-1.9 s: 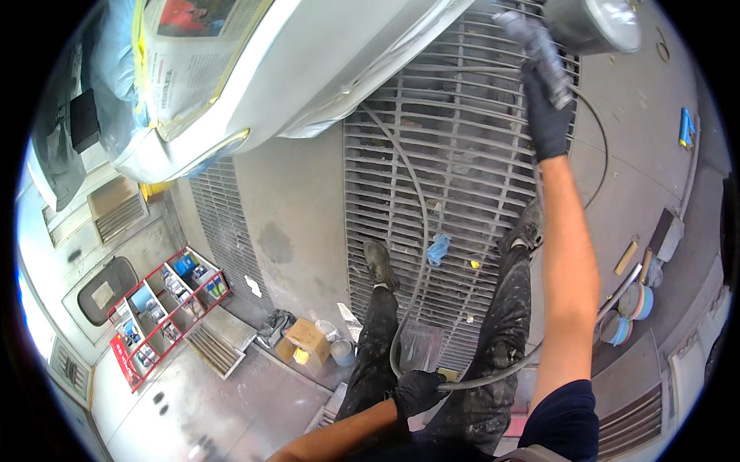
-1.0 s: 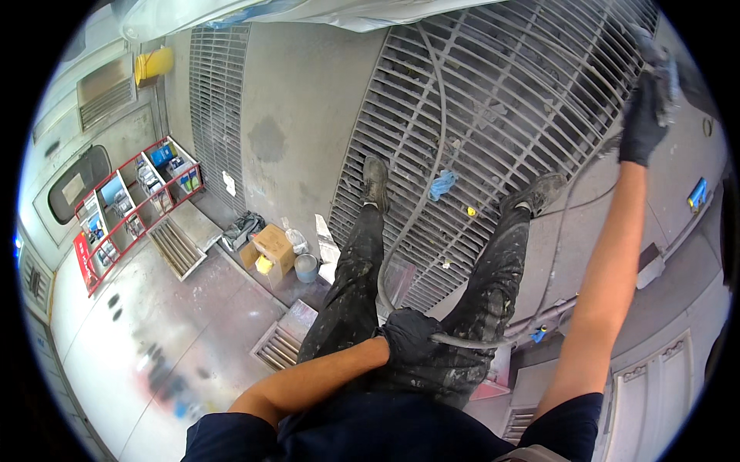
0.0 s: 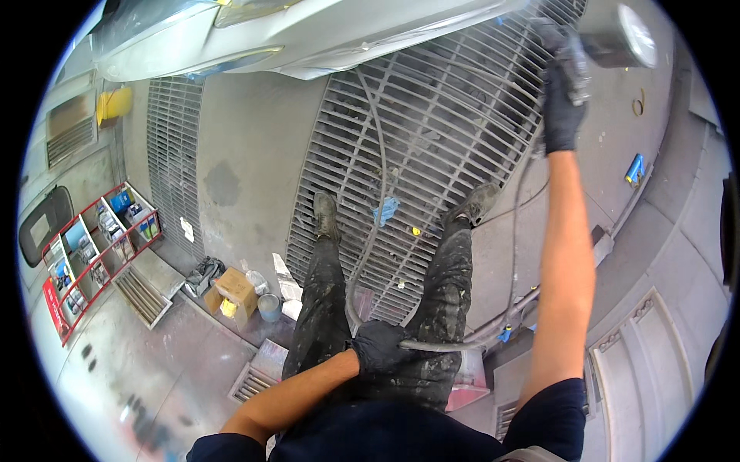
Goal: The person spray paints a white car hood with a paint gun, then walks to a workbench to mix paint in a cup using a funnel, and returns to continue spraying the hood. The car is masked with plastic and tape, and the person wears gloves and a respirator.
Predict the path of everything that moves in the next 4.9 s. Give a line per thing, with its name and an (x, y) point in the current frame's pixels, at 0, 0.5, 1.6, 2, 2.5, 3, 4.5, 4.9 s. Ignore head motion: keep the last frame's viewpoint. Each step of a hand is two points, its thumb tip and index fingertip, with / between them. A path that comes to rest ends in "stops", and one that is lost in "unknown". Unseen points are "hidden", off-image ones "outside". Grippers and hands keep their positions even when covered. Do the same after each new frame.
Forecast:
metal paint spray gun with cup: (578, 55) (478, 56) (617, 27) (514, 4) (418, 24) hidden hidden (627, 26)
long gray air hose: (425, 346) (422, 343) (428, 384) (392, 392) (384, 367) (552, 397) (680, 246) (657, 232)
left hand: (415, 351)/(401, 341) (410, 346)/(399, 335) (417, 364)/(412, 356) (393, 368)/(390, 359) (374, 346)/(374, 333) (494, 378)/(486, 368) (619, 263)/(612, 258) (611, 264)/(600, 263)
right hand: (547, 67)/(550, 60) (456, 95)/(459, 84) (584, 52)/(580, 50) (481, 55)/(487, 45) (393, 88)/(406, 75) unknown

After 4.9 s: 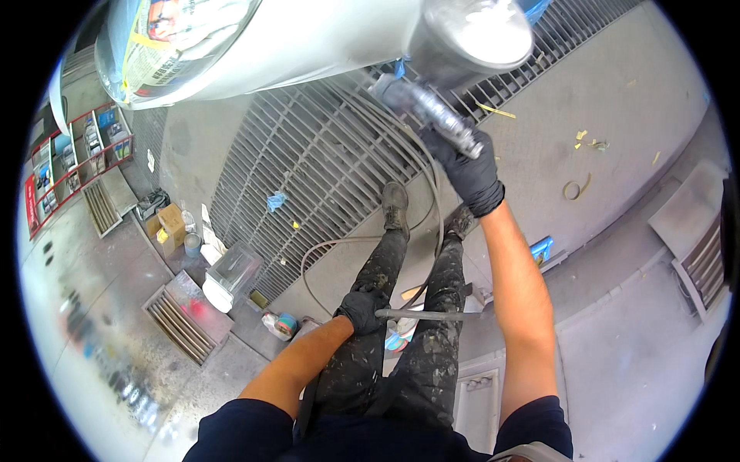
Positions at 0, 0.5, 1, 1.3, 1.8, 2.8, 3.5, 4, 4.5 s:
metal paint spray gun with cup: (442, 90) (459, 94) (509, 75) (414, 106) (470, 86) (423, 89) (442, 78) (594, 140) hidden
long gray air hose: (400, 314) (398, 317) (396, 321) (395, 318) (389, 319) (387, 294) (405, 254) (423, 331) outside
left hand: (388, 315)/(384, 309) (387, 317)/(385, 311) (386, 321)/(386, 316) (387, 323)/(386, 316) (382, 322)/(386, 315) (375, 309)/(382, 301) (384, 290)/(387, 283) (383, 305)/(379, 298) (373, 408)/(377, 408)
right hand: (432, 133)/(434, 117) (438, 128)/(443, 118) (475, 96)/(481, 88) (417, 137)/(421, 125) (446, 110)/(451, 103) (417, 113)/(419, 108) (429, 98)/(432, 93) (572, 166)/(575, 155) unknown

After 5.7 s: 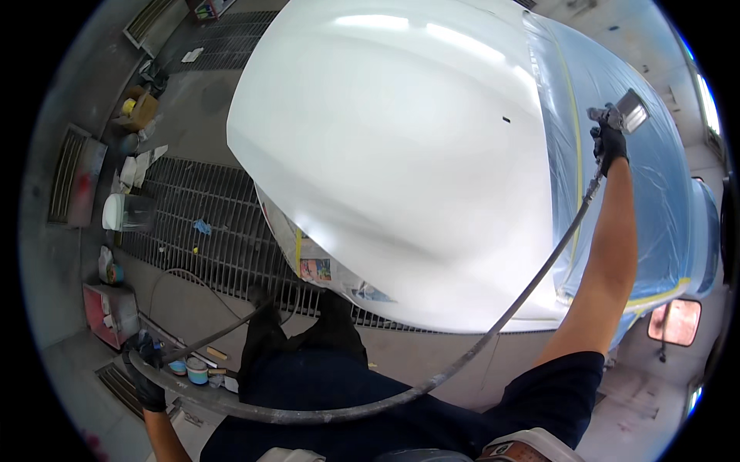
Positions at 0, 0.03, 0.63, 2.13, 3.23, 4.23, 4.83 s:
metal paint spray gun with cup: (615, 118) (611, 114) (578, 83) outside (545, 61) (426, 10) (283, 8)
long gray air hose: (301, 417) (305, 411) (315, 378) (135, 344) (274, 372) (206, 370) (176, 369)
left hand: (138, 340)/(145, 337) (138, 339)/(146, 335) (147, 339)/(155, 345) (128, 334)/(132, 337) (170, 303)/(171, 299) (149, 320)/(151, 323) (149, 339)/(150, 342)
right hand: (603, 115)/(603, 113) (601, 113)/(602, 111) (565, 79)/(566, 86) (284, 1)/(290, 3) (533, 60)/(534, 79) (409, 17)/(418, 17) (274, 14)/(283, 25)

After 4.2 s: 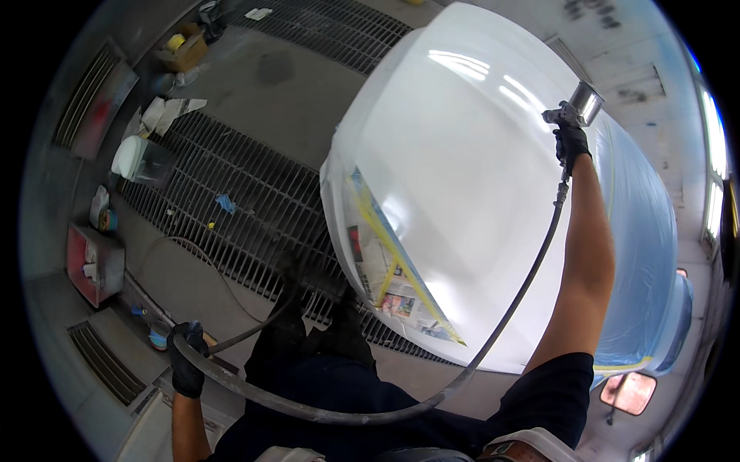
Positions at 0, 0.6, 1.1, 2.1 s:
metal paint spray gun with cup: (571, 114) (468, 38) (576, 128) (613, 186)
long gray air hose: (341, 419) (283, 417) (360, 425) (413, 416)
left hand: (191, 328)/(194, 333) (179, 344)/(181, 349) (210, 326)/(211, 328) (253, 320)/(252, 317)
right hand: (558, 114)/(559, 112) (457, 38)/(456, 53) (571, 126)/(564, 142) (604, 181)/(598, 188)

